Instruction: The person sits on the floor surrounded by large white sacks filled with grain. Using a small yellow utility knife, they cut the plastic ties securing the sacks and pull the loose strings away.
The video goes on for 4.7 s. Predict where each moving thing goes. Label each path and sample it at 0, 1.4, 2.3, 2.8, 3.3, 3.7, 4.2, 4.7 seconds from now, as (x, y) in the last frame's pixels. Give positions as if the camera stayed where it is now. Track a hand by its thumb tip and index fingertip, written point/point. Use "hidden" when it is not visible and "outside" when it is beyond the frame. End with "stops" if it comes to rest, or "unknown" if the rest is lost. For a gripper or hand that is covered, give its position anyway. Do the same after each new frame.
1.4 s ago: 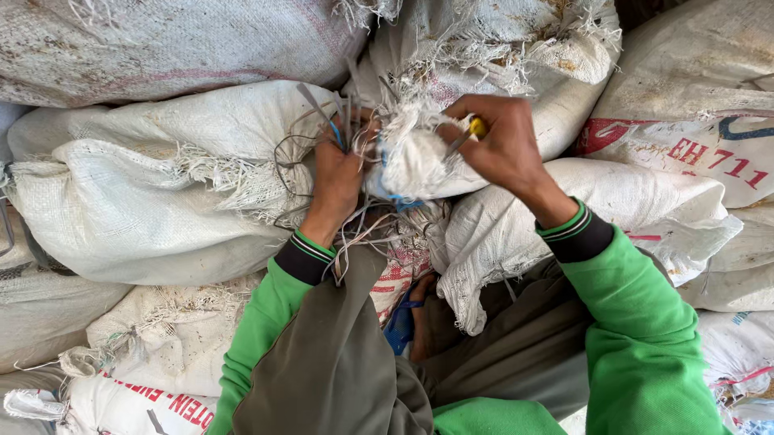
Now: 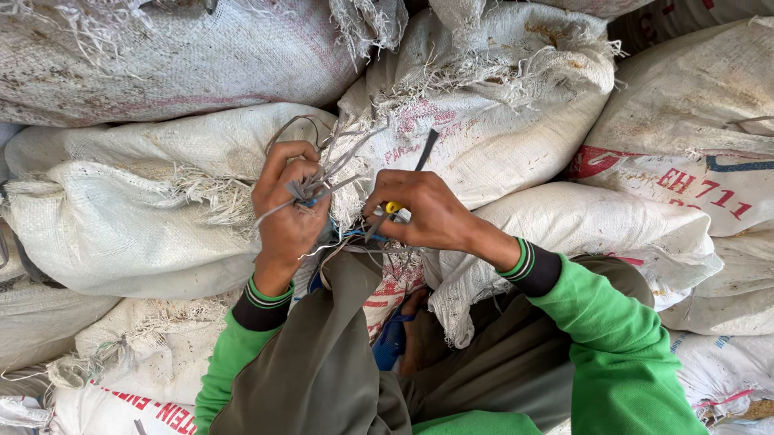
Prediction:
small yellow utility knife: (391, 209) (519, 37) (443, 185) (415, 122) (603, 58) (467, 209) (510, 117) (451, 188)
bundle of grey and blue plastic strings: (310, 193) (310, 189) (121, 233) (113, 294) (104, 355) (64, 322) (445, 101) (386, 168)
white woven grain sack with frayed top: (478, 115) (459, 115) (468, 111) (475, 117) (472, 127) (531, 131) (531, 131) (495, 109)
left hand: (328, 180)/(320, 169) (300, 141)/(303, 126) outside/(69, 262) unknown
right hand: (360, 218)/(349, 206) outside (427, 181)/(406, 164) (361, 115)/(360, 79) (571, 6)/(552, 21) (443, 219)/(446, 227) (463, 94)/(466, 65) (436, 166)/(431, 160)

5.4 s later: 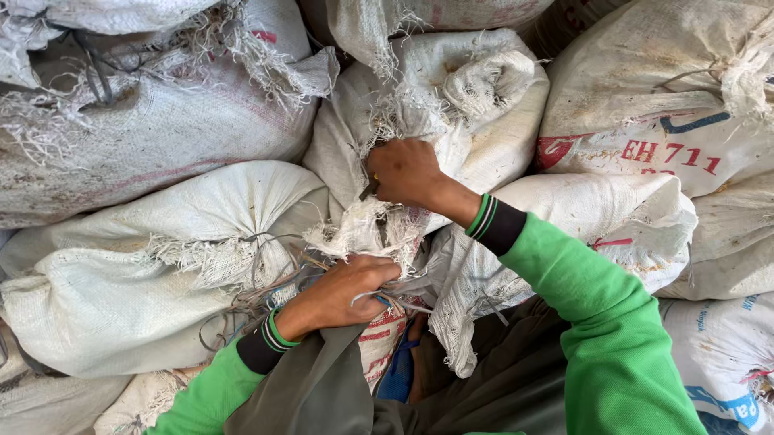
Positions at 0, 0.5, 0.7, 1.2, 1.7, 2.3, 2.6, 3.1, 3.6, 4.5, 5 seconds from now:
small yellow utility knife: (371, 186) (638, 139) outside (433, 114) (476, 218) (572, 197) (528, 207) (474, 171) (477, 207) (532, 129) (509, 77)
bundle of grey and blue plastic strings: (351, 290) (371, 295) (380, 230) (397, 201) (395, 223) (403, 160) (413, 181) (395, 210) (410, 273) (411, 278) (409, 297)
white woven grain sack with frayed top: (423, 133) (424, 144) (426, 143) (420, 141) (408, 139) (423, 128) (423, 126) (427, 136) (417, 147) (430, 150) (416, 153)
left hand: (376, 304)/(393, 278) (376, 297)/(383, 283) (379, 228)/(388, 197) (410, 194)/(407, 175) (394, 227)/(400, 193) (419, 161)/(416, 111) (422, 181)/(444, 132) (410, 208)/(408, 171) (421, 260)/(428, 256) (442, 282)/(437, 272) (440, 286)/(437, 292)
right hand: (373, 184)/(370, 173) outside (745, 66)/(748, 56) (391, 104)/(409, 95) (462, 205)/(445, 189) (554, 203)/(539, 191) (522, 217)/(508, 198) (461, 153)/(460, 153) (445, 218)/(447, 210) (495, 119)/(482, 121) (479, 55)/(468, 49)

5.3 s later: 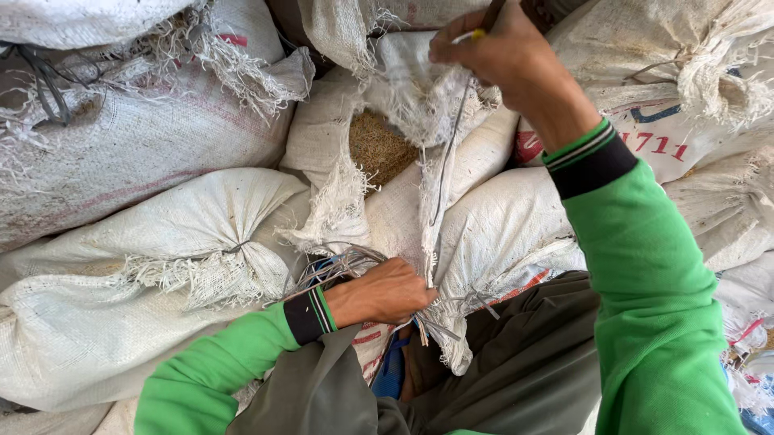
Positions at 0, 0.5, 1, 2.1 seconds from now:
small yellow utility knife: (481, 30) (508, 96) hidden (463, 146)
bundle of grey and blue plastic strings: (399, 296) (370, 284) (383, 289) (421, 329)
white woven grain sack with frayed top: (399, 151) (393, 142) (403, 145) (408, 169)
left hand: (413, 296)/(418, 294) (366, 293)/(388, 267) (375, 301)/(396, 278) (419, 337)/(432, 327)
right hand: (432, 49)/(438, 43) (482, 62)/(478, 51) (707, 101)/(705, 87) (439, 148)/(442, 149)

